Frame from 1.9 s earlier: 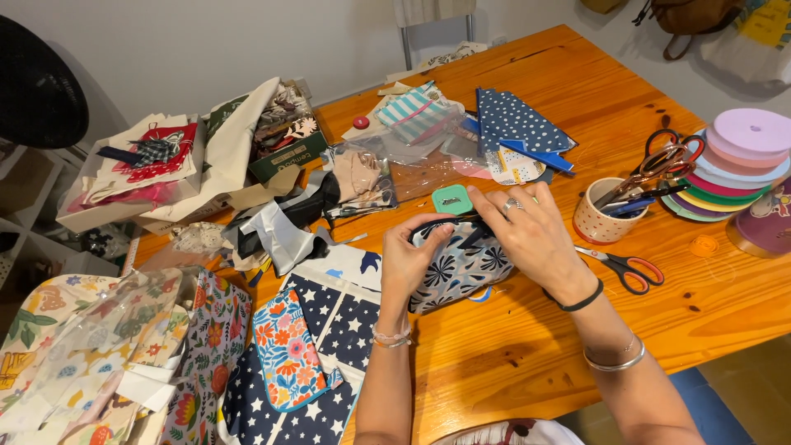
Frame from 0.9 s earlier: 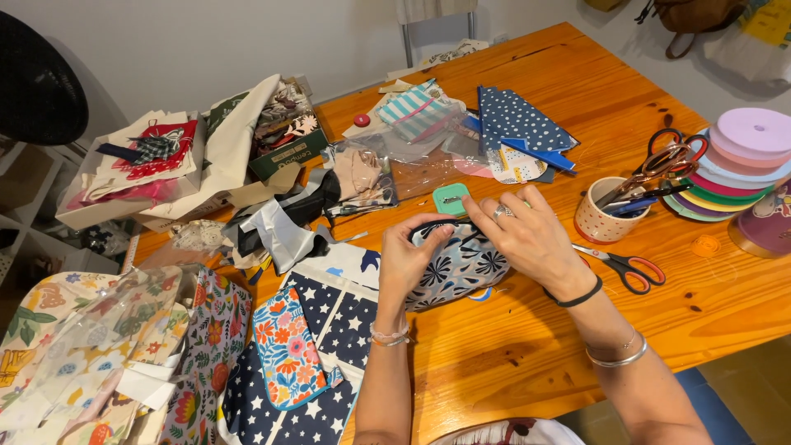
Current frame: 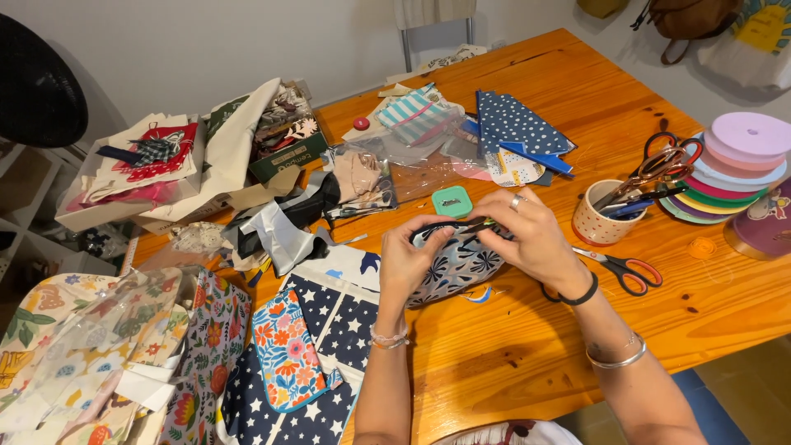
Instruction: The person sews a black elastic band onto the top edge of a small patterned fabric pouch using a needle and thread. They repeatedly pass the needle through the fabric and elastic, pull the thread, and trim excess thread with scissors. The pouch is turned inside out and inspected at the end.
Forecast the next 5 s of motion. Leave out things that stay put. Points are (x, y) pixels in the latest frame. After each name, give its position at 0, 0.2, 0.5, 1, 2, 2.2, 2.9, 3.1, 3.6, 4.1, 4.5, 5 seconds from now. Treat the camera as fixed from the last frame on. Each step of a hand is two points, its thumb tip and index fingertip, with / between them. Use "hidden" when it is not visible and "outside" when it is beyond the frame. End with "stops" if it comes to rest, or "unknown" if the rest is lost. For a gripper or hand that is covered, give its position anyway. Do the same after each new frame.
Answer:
blue and white patterned fabric pouch with black trim: (457, 262) (454, 249) (455, 236) (448, 204) (474, 269) (476, 272) (473, 279) (472, 280) (472, 281) (466, 280) (459, 272) (463, 266)
small green thread snips: (484, 224) (483, 231) (474, 229) (498, 229) (501, 224) (503, 225) (496, 233) (496, 231) (497, 227) (497, 224) (505, 221) (500, 228)
right hand: (474, 224)/(469, 215) (471, 239)/(468, 215) (461, 236)/(469, 219) (463, 222)/(466, 220) (484, 240)/(474, 228) (483, 242)/(477, 235) (474, 240)/(470, 230) (475, 232)/(464, 207) (477, 227)/(468, 210) (476, 246)/(474, 231) (468, 234)/(469, 221) (465, 237)/(462, 222)

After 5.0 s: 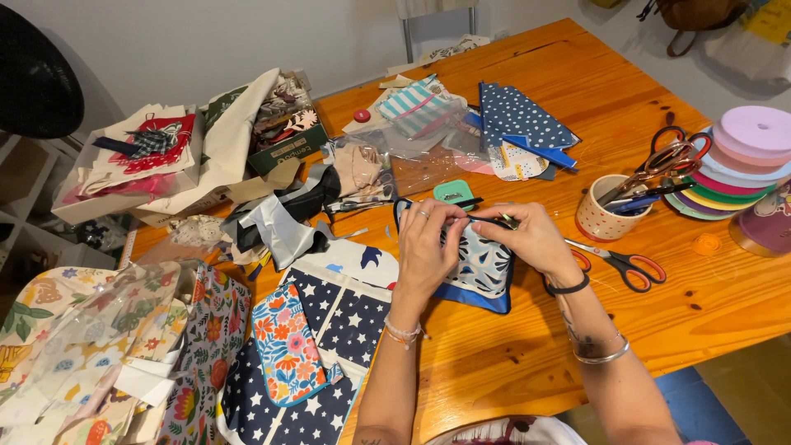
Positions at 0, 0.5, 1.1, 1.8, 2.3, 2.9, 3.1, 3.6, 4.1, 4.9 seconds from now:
small green thread snips: (506, 221) (504, 222) (504, 222) (506, 221) (502, 224) (496, 226) (496, 224) (501, 218) (487, 209) (487, 198)
left hand: (465, 216)/(462, 218) (466, 219)/(461, 222) (468, 219)/(463, 222) (471, 220)/(465, 221) (462, 222)/(467, 214) (467, 234)/(456, 233) (460, 230)/(442, 234) (452, 237)/(452, 208) (437, 229)/(437, 220) (429, 229)/(432, 218)
right hand: (469, 230)/(467, 215) (471, 233)/(466, 221) (473, 233)/(468, 220) (474, 232)/(469, 221) (474, 236)/(472, 225) (472, 241)/(470, 229) (474, 242)/(473, 231) (469, 242)/(472, 231) (459, 228)/(454, 203) (468, 216)/(472, 209)

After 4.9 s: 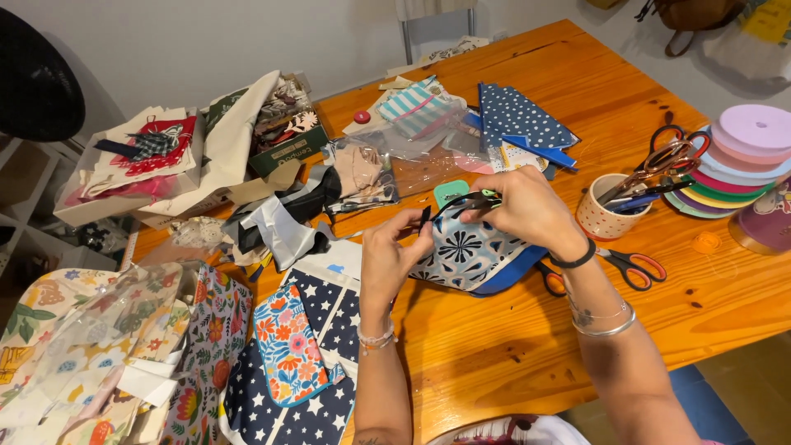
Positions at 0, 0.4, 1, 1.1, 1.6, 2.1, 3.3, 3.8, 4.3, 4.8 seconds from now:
blue and white patterned fabric pouch with black trim: (475, 251) (475, 246) (470, 243) (473, 244) (473, 251) (449, 219) (465, 258) (477, 263) (489, 264) (486, 272)
small green thread snips: (486, 198) (488, 196) (491, 192) (491, 193) (492, 194) hidden (504, 215) (502, 210) (512, 219) (502, 219)
left hand: (429, 228)/(432, 217) (430, 227)/(431, 219) (438, 217)/(432, 209) (440, 216)/(435, 209) (430, 224)/(425, 218) (422, 230)/(433, 217) (455, 226)/(451, 218) (469, 236)/(464, 231) (475, 224)/(466, 226) (473, 234)/(469, 229)
right hand: (467, 215)/(471, 209) (466, 213)/(471, 208) (466, 207)/(467, 201) (462, 208)/(459, 196) (465, 207)/(461, 197) (484, 186)/(473, 191) (479, 225)/(474, 221) (477, 221)/(472, 216) (497, 222)/(485, 216) (488, 231)/(487, 227)

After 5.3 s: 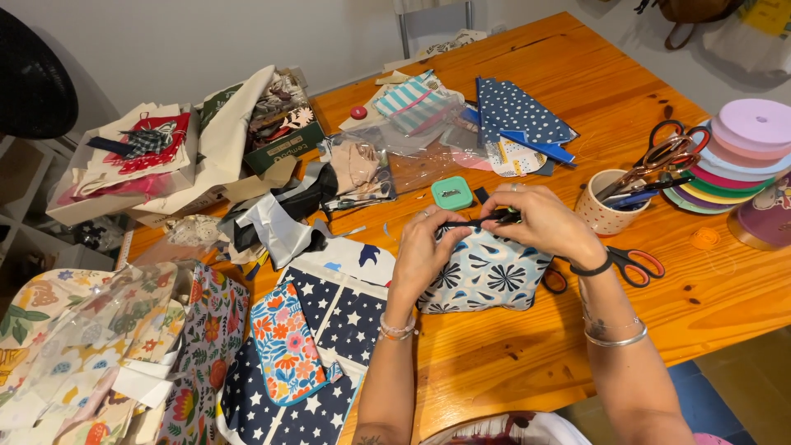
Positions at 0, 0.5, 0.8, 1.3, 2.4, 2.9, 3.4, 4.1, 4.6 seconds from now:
right hand: (489, 227)/(485, 219) (496, 217)/(492, 221) (495, 212)/(488, 218) (484, 211)/(487, 219) (477, 213)/(479, 217) (479, 210)/(486, 210) (477, 217)/(481, 217) (475, 220)/(481, 223) (471, 221)/(479, 225)

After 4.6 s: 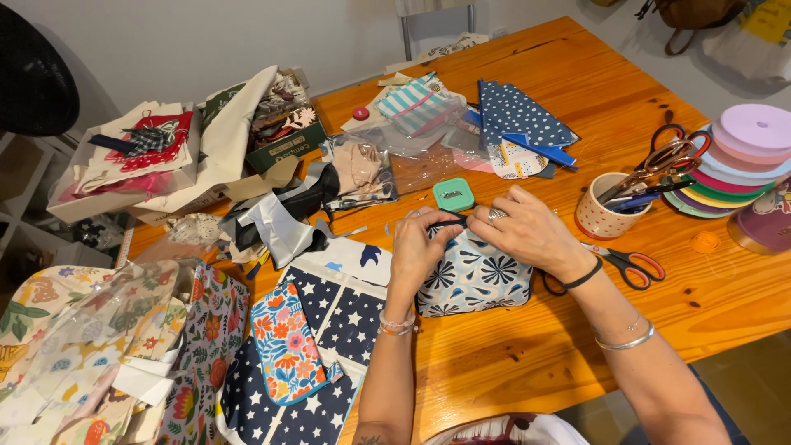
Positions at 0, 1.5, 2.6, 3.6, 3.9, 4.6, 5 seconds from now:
blue and white patterned fabric pouch with black trim: (473, 269) (468, 226) (482, 277) (476, 252) (478, 255) (480, 262) (478, 264)
small green thread snips: hidden (509, 229) (513, 230) (504, 228) (498, 218) (493, 216) (500, 210)
left hand: (460, 226)/(458, 221) (447, 211)/(448, 214) (460, 226)/(458, 224) (460, 227)/(458, 222) (470, 232)/(464, 223) (469, 227)/(459, 206) (464, 232)/(458, 213)
right hand: (474, 224)/(482, 228) (491, 212)/(490, 204) (496, 229)/(485, 217) (478, 247)/(474, 217) (486, 218)/(483, 216) (479, 224)/(479, 213) (475, 214)/(474, 204)

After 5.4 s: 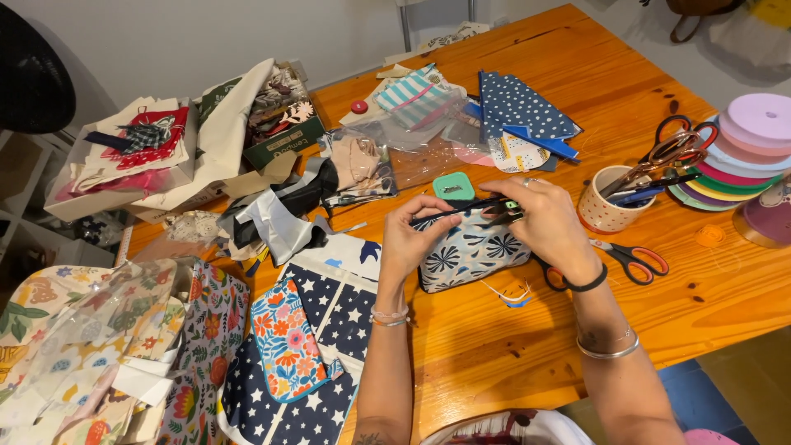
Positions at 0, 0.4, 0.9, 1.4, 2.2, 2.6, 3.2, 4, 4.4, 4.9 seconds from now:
blue and white patterned fabric pouch with black trim: (472, 250) (468, 245) (468, 252) (470, 262) (473, 264) (474, 271) (472, 269) (475, 207) (445, 207) (478, 254)
small green thread snips: (506, 210) (505, 201) (508, 219) (492, 218) (499, 215) hidden hidden (528, 229) (545, 209) (519, 214)
left hand: (463, 218)/(455, 205) (463, 222)/(459, 213) (465, 220)/(459, 210) (470, 225)/(459, 210) (464, 223)/(450, 204) (465, 230)/(452, 208) (462, 226)/(449, 206) (459, 204)/(452, 201) (490, 234)/(486, 197) (459, 227)/(460, 216)
right hand: (489, 214)/(485, 190) (482, 207)/(479, 185) (475, 213)/(470, 200) (482, 223)/(483, 212) (487, 215)/(478, 178) (496, 205)/(472, 184) (495, 216)/(474, 200) (483, 221)/(481, 211) (502, 203)/(504, 189) (486, 229)/(480, 219)

